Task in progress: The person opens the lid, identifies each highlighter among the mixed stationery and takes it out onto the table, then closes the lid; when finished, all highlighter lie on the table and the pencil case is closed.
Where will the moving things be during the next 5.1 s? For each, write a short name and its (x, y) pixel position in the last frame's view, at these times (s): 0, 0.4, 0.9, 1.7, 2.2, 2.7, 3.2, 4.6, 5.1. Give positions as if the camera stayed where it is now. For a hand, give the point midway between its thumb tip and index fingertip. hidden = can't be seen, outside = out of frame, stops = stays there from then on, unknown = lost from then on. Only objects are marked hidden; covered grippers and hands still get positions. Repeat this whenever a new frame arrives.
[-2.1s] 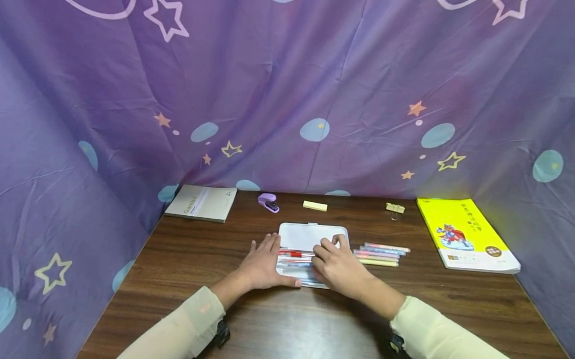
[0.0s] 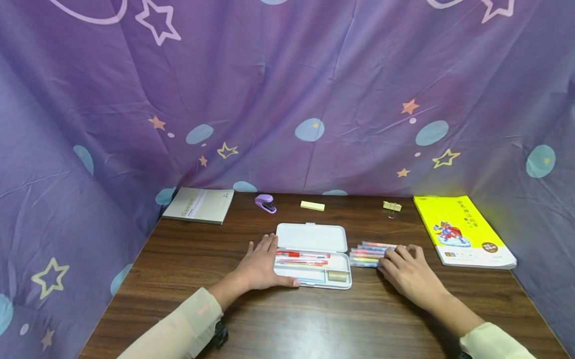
light blue highlighter: (304, 284) (304, 284) (304, 284) (304, 284) (304, 284) (303, 282) (303, 280) (371, 269) (372, 270)
right hand: (386, 262) (386, 262) (385, 263) (331, 264) (318, 278) (316, 279) (314, 275) (388, 267) (388, 267)

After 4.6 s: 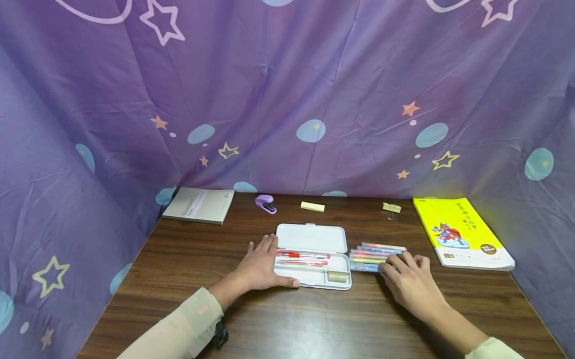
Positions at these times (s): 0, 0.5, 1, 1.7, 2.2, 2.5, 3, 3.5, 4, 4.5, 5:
pale green highlighter: (301, 267) (301, 267) (301, 267) (301, 267) (301, 267) (301, 267) (301, 267) (301, 267) (294, 263) (290, 261) (312, 254)
right hand: (388, 267) (388, 268) (387, 268) (343, 225) (331, 241) (329, 257) (319, 260) (316, 262) (308, 263) (298, 259) (327, 255)

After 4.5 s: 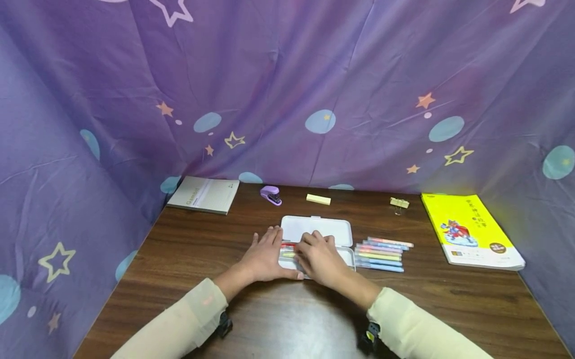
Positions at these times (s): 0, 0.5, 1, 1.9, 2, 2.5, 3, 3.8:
pale green highlighter: (296, 255) (319, 249) (366, 263) (378, 271) stops
right hand: (303, 253) (333, 250) (374, 261) (381, 262) (377, 252) (350, 218) (348, 215) (322, 251)

